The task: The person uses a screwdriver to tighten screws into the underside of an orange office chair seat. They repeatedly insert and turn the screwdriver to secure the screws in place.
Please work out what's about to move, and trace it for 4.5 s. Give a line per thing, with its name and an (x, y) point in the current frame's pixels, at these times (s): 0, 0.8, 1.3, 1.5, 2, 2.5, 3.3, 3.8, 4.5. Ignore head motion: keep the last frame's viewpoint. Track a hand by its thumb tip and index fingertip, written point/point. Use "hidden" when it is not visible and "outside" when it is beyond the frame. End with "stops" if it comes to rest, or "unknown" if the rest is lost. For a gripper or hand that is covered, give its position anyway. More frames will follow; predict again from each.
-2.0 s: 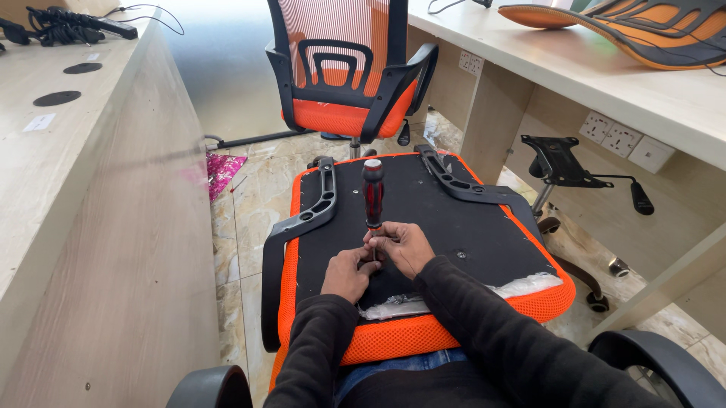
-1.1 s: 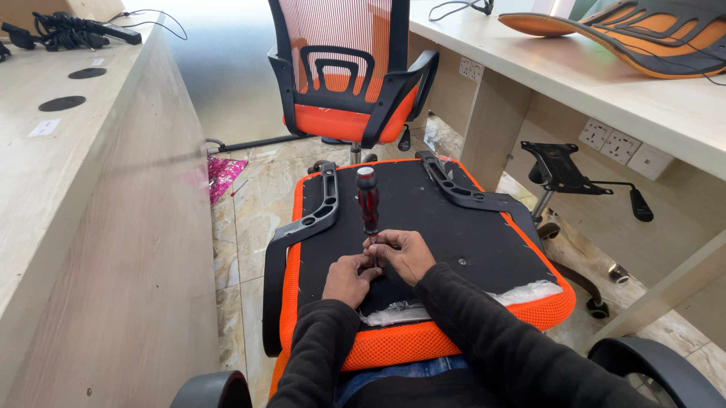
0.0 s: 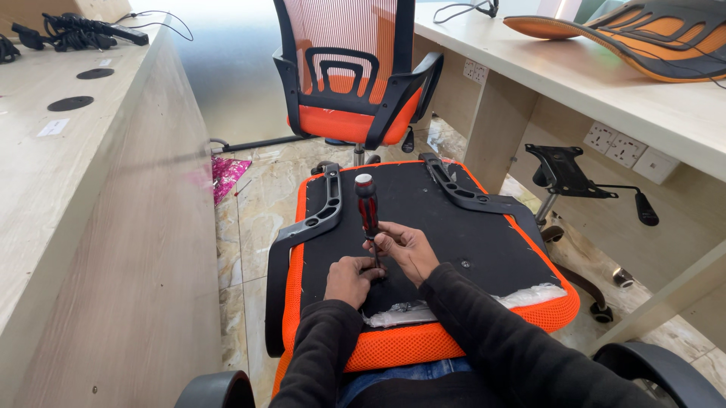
red and black screwdriver: (370, 221) (436, 195) (485, 202) (483, 204) (479, 205) (467, 206) (476, 205) stops
left hand: (380, 271)/(381, 265) (413, 257)/(409, 252) (449, 251)/(456, 253) (456, 253)/(460, 252) (469, 262)/(467, 253) (469, 261)/(465, 255) (472, 263)/(466, 257) (471, 260)/(468, 251) (471, 260)/(465, 252)
right hand: (378, 236)/(367, 226) (436, 206)/(426, 202) (484, 212)/(472, 209) (481, 214)/(470, 210) (479, 215)/(466, 215) (460, 230)/(458, 226) (468, 234)/(462, 227) (472, 234)/(464, 227) (465, 237)/(464, 232)

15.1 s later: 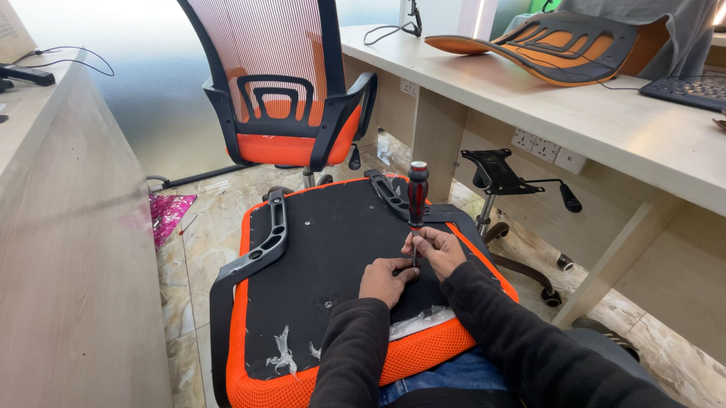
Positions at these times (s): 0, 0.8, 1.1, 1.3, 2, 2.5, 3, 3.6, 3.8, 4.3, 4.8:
red and black screwdriver: (416, 211) (416, 209) (415, 212) (418, 209) (414, 209) (425, 207) (420, 207) (395, 234) (396, 239) stops
left hand: (416, 274)/(413, 265) (413, 268)/(411, 262) (414, 269)/(413, 259) (415, 270)/(411, 263) (418, 268)/(411, 263) (415, 262)/(414, 254) (419, 255)/(412, 256) (392, 259)/(387, 274) (392, 262)/(386, 280) (390, 264)/(381, 270) (389, 264)/(382, 270)
right hand: (414, 238)/(408, 242) (410, 241)/(409, 241) (411, 244)/(414, 239) (414, 239)/(411, 238) (412, 241)/(409, 239) (420, 238)/(415, 237) (412, 241)/(409, 242) (407, 268)/(410, 267) (417, 277)/(402, 272) (414, 274)/(405, 272) (416, 277)/(407, 276)

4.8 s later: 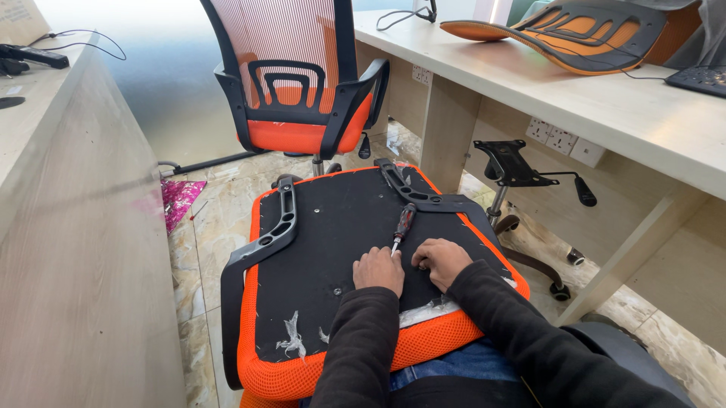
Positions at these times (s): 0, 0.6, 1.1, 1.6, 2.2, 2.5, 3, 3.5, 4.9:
left hand: (397, 252)/(390, 258) (399, 256)/(389, 251) (398, 257)/(389, 250) (398, 257)/(389, 250) (398, 258)/(389, 251) (397, 258)/(390, 250) (398, 258)/(390, 250) (398, 257)/(390, 251) (406, 263)/(399, 212)
right hand: (423, 264)/(415, 264) (428, 263)/(410, 261) (428, 263)/(410, 259) (427, 258)/(406, 252) (419, 259)/(416, 251) (430, 261)/(407, 243) (424, 264)/(412, 256) stops

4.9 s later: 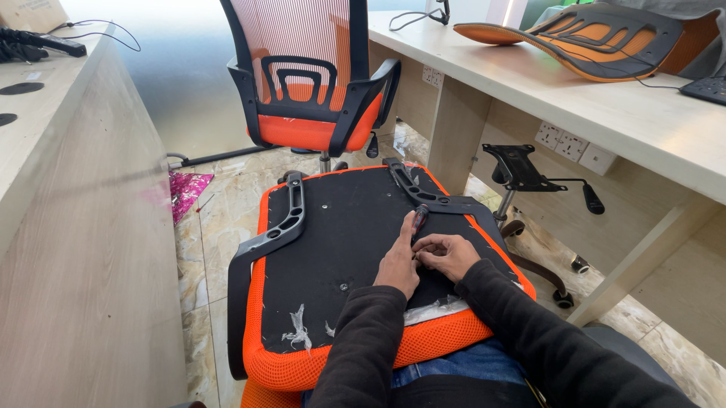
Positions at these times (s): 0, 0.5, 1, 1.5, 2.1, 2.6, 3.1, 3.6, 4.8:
small black screw: (416, 256) (416, 273) (416, 273) (416, 273) (416, 273) (416, 273) (416, 273) (418, 268) (415, 248)
left hand: (414, 263)/(408, 211) (405, 260)/(400, 244) (397, 257)/(391, 253) (394, 252)/(390, 253) (394, 253)/(390, 254) (394, 251)/(390, 253) (417, 254)/(391, 252) (406, 253)/(391, 252) (410, 246)/(407, 249)
right hand: (422, 256)/(417, 251) (437, 260)/(431, 254) (424, 264)/(429, 258) (421, 264)/(424, 258) (423, 265)/(425, 258) (424, 265)/(428, 258) (424, 264)/(428, 258) (422, 262)/(429, 259) (420, 248)/(419, 249)

